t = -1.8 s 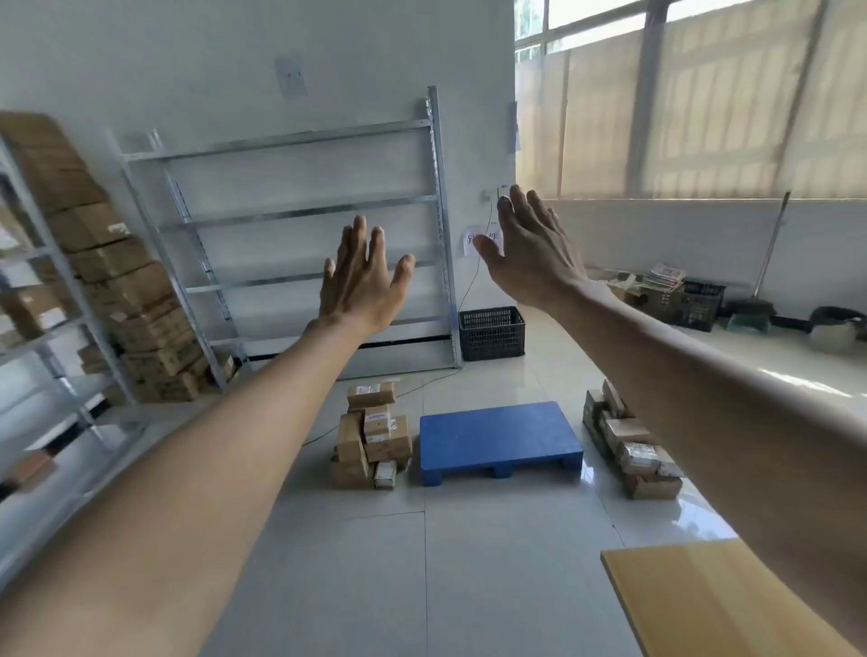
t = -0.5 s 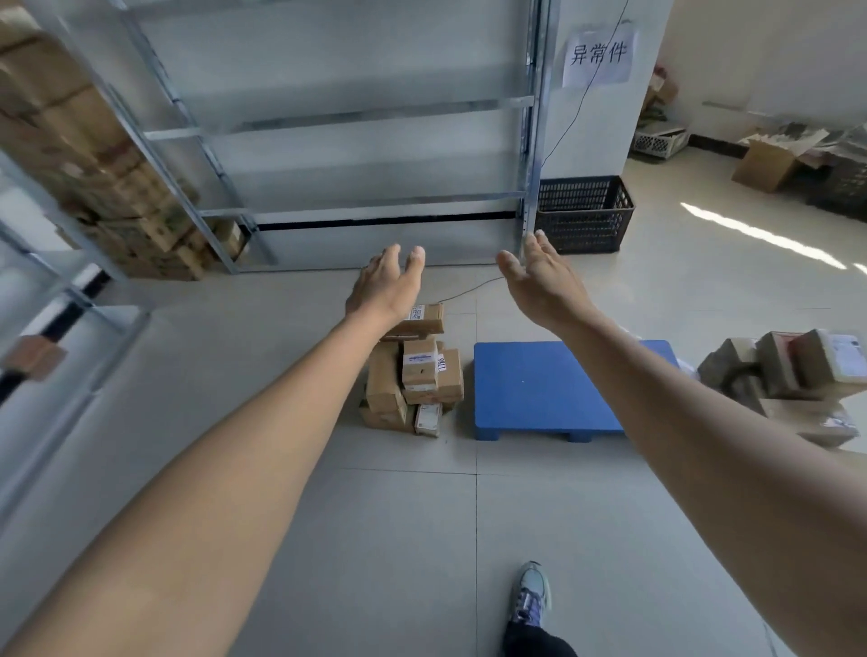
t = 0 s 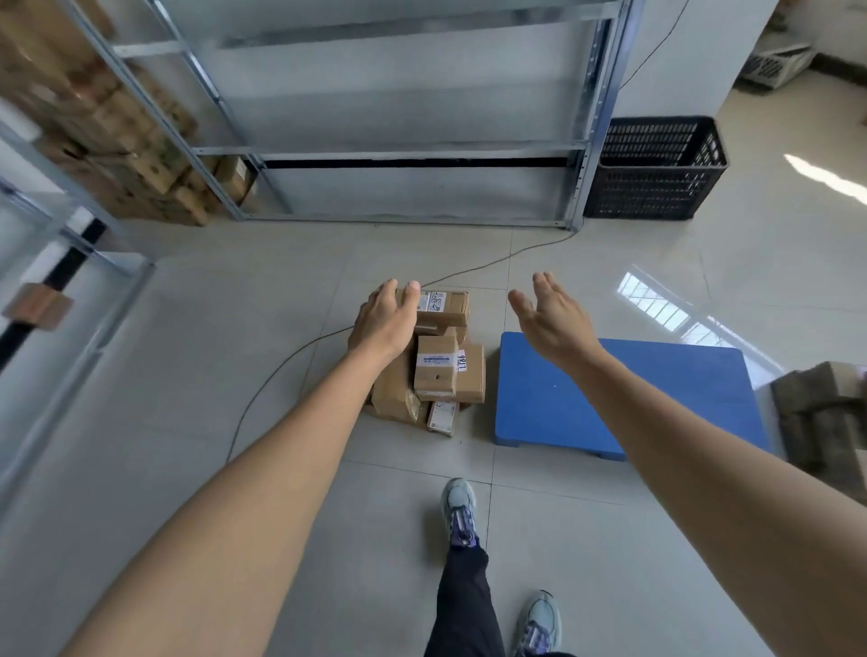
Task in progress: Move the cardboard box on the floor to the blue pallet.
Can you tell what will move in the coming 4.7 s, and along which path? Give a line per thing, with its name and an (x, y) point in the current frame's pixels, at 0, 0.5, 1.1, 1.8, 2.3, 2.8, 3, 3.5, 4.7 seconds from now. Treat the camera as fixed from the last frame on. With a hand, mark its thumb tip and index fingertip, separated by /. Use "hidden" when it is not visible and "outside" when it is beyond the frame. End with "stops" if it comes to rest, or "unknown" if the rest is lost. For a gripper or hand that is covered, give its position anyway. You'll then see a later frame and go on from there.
long narrow cardboard box with white shipping label: (436, 307) (436, 307) (430, 304) (451, 304) (522, 315) (538, 340) (537, 345) (537, 347) (540, 338)
left hand: (412, 279)/(395, 278) (399, 256)/(398, 270) (401, 280)/(399, 290) (421, 279)/(420, 290) (486, 291)/(481, 299) (505, 320)/(507, 329) (505, 324)/(508, 333) (498, 328)/(502, 341) (502, 324)/(507, 332)
right hand: (516, 290)/(541, 271) (465, 268)/(483, 265) (464, 299)/(473, 295) (483, 303)/(488, 293) (549, 315)/(555, 303) (562, 343)/(566, 333) (563, 348)/(571, 339) (562, 350)/(563, 339) (563, 343)/(566, 333)

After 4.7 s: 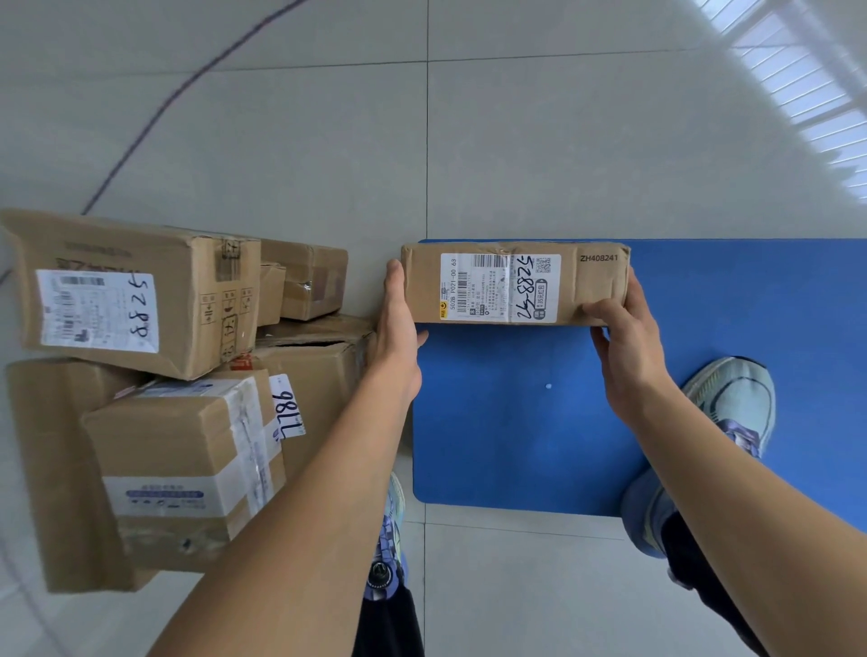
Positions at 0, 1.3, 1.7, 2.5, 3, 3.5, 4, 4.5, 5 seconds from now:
small cardboard box with white and blue tape: (183, 467) (183, 467) (183, 467) (183, 467) (183, 490) (490, 580) (755, 428) (737, 374) (727, 361)
left hand: (397, 259)/(418, 269) (354, 309)/(376, 294) (175, 595)/(273, 479) (108, 613)/(154, 568) (99, 601)/(154, 554) outside/(376, 602) (715, 460)/(661, 404) (709, 432)/(658, 365) (664, 411)/(642, 368)
right hand: (589, 314)/(597, 259) (614, 363)/(634, 282) (328, 640)/(385, 492) (105, 528)/(192, 425) (131, 483)/(185, 433) outside outside/(853, 482) (790, 424)/(810, 389) (758, 393)/(776, 375)

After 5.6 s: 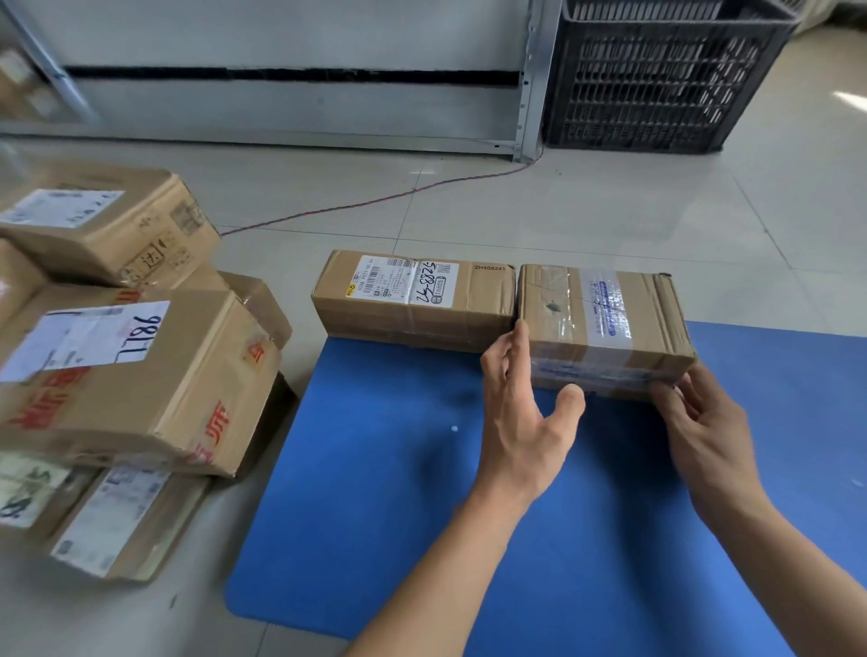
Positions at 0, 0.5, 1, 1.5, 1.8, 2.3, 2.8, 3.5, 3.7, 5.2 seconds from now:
cardboard box with red-lettered tape and 7786 label: (129, 373) (129, 373) (129, 373) (129, 373) (129, 373) (129, 373) (129, 373) (130, 378) (123, 378) (453, 283)
left hand: (565, 388)/(521, 321) (566, 386)/(518, 319) (565, 382)/(517, 318) (584, 355)/(526, 295) (597, 264)/(527, 214) (164, 5)/(209, 43) outside outside outside/(6, 339) (238, 155)/(298, 217)
right hand: (657, 383)/(651, 346) (654, 380)/(647, 347) (656, 379)/(658, 338) (751, 360)/(767, 307) (715, 262)/(718, 205) (354, 69)/(386, 14) (128, 295)/(182, 244) unknown

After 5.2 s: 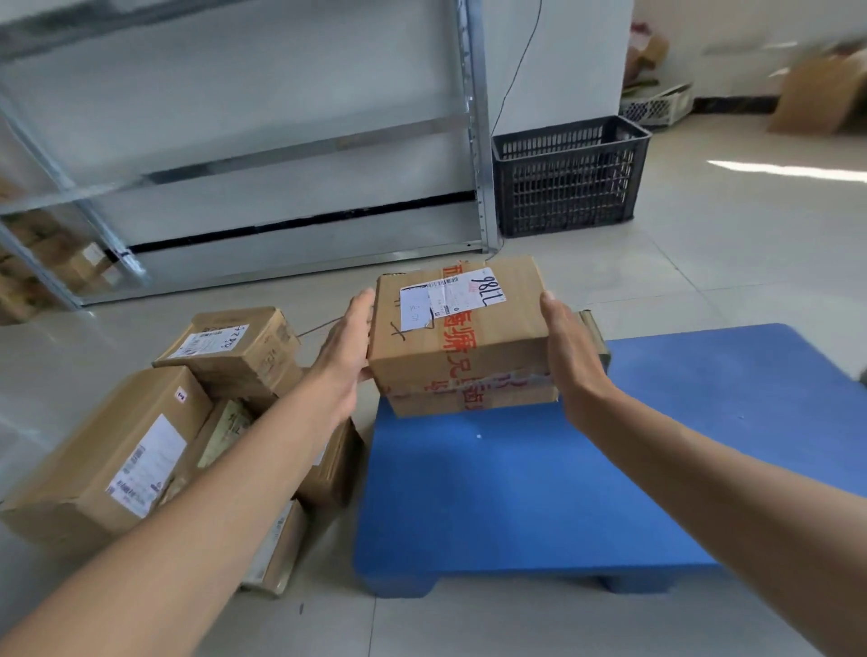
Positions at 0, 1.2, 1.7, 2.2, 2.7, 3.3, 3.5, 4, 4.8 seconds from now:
cardboard box with red-lettered tape and 7786 label: (461, 332) (685, 288) (732, 318) (709, 345) (700, 342) (695, 340) (694, 339) (676, 333) (676, 333)
left hand: (364, 295)/(395, 314) (604, 241)/(640, 263) (648, 273)/(675, 298) (641, 308)/(646, 318) (634, 315)/(637, 323) (627, 313)/(637, 321) (628, 311)/(640, 322) (674, 279)/(696, 293) outside
right hand: (553, 290)/(525, 307) (801, 238)/(754, 261) (850, 273)/(799, 295) (811, 310)/(764, 325) (798, 309)/(754, 322) (790, 303)/(748, 317) (792, 302)/(746, 317) outside/(833, 291) outside

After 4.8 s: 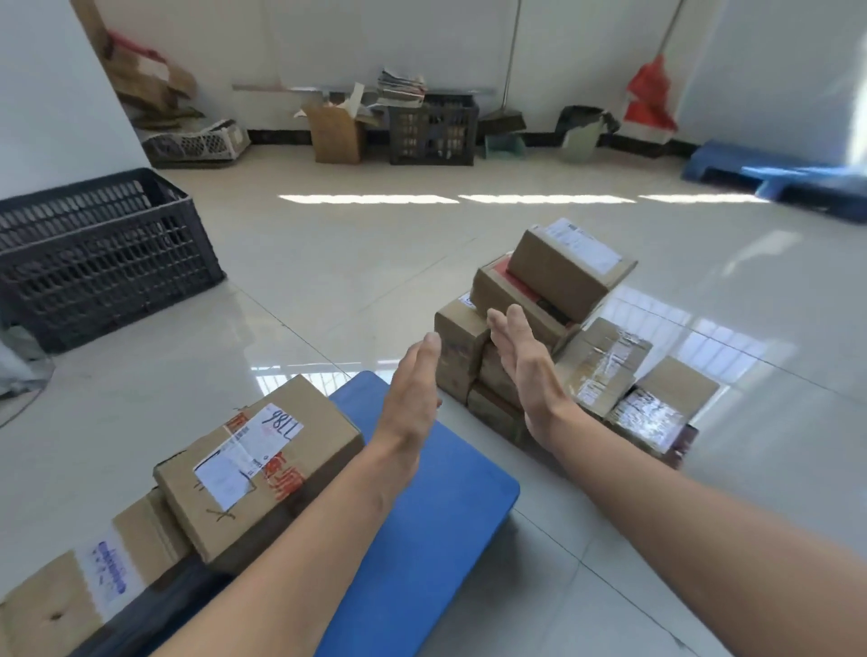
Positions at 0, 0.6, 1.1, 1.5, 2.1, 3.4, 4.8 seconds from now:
small cardboard box with large white label: (570, 267) (570, 267) (570, 267) (570, 267) (573, 261) (402, 365) (388, 390)
left hand: (430, 332)/(444, 330) (487, 329)/(491, 337) (547, 259)/(566, 269) (575, 255)/(581, 263) (572, 248)/(543, 254) (392, 361)/(376, 365) (408, 405)/(372, 389)
right hand: (511, 308)/(485, 312) (564, 303)/(538, 307) (638, 286)/(625, 284) (660, 253)/(649, 254) (634, 238)/(608, 263) (442, 336)/(425, 358) (420, 388)/(400, 387)

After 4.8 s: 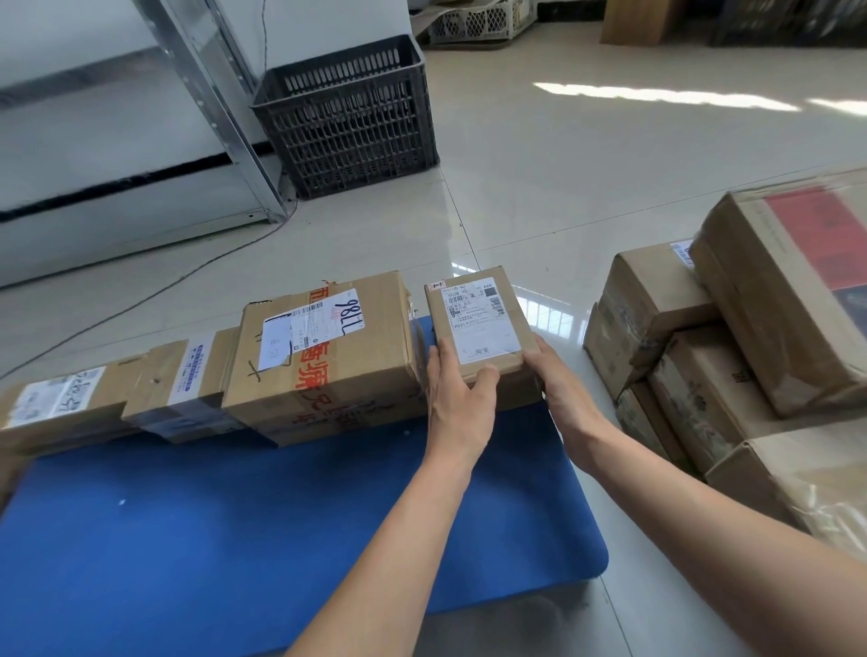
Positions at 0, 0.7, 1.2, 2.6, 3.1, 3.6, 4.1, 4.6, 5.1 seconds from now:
Royalstar cardboard box with red and black panel: (797, 278) (797, 278) (797, 278) outside outside (735, 290) (523, 474) (506, 489) (503, 483)
left hand: (488, 363)/(457, 321) (485, 358)/(447, 313) (527, 348)/(481, 299) outside/(837, 259) (849, 264)/(803, 267) (635, 267)/(645, 271) (413, 470)/(468, 454) (410, 478)/(458, 470) (418, 485)/(470, 475)
right hand: (521, 348)/(498, 335) (522, 332)/(523, 320) (578, 303)/(583, 283) outside outside outside/(816, 267) (617, 426)/(570, 443) (585, 452)/(545, 457) (589, 471)/(553, 500)

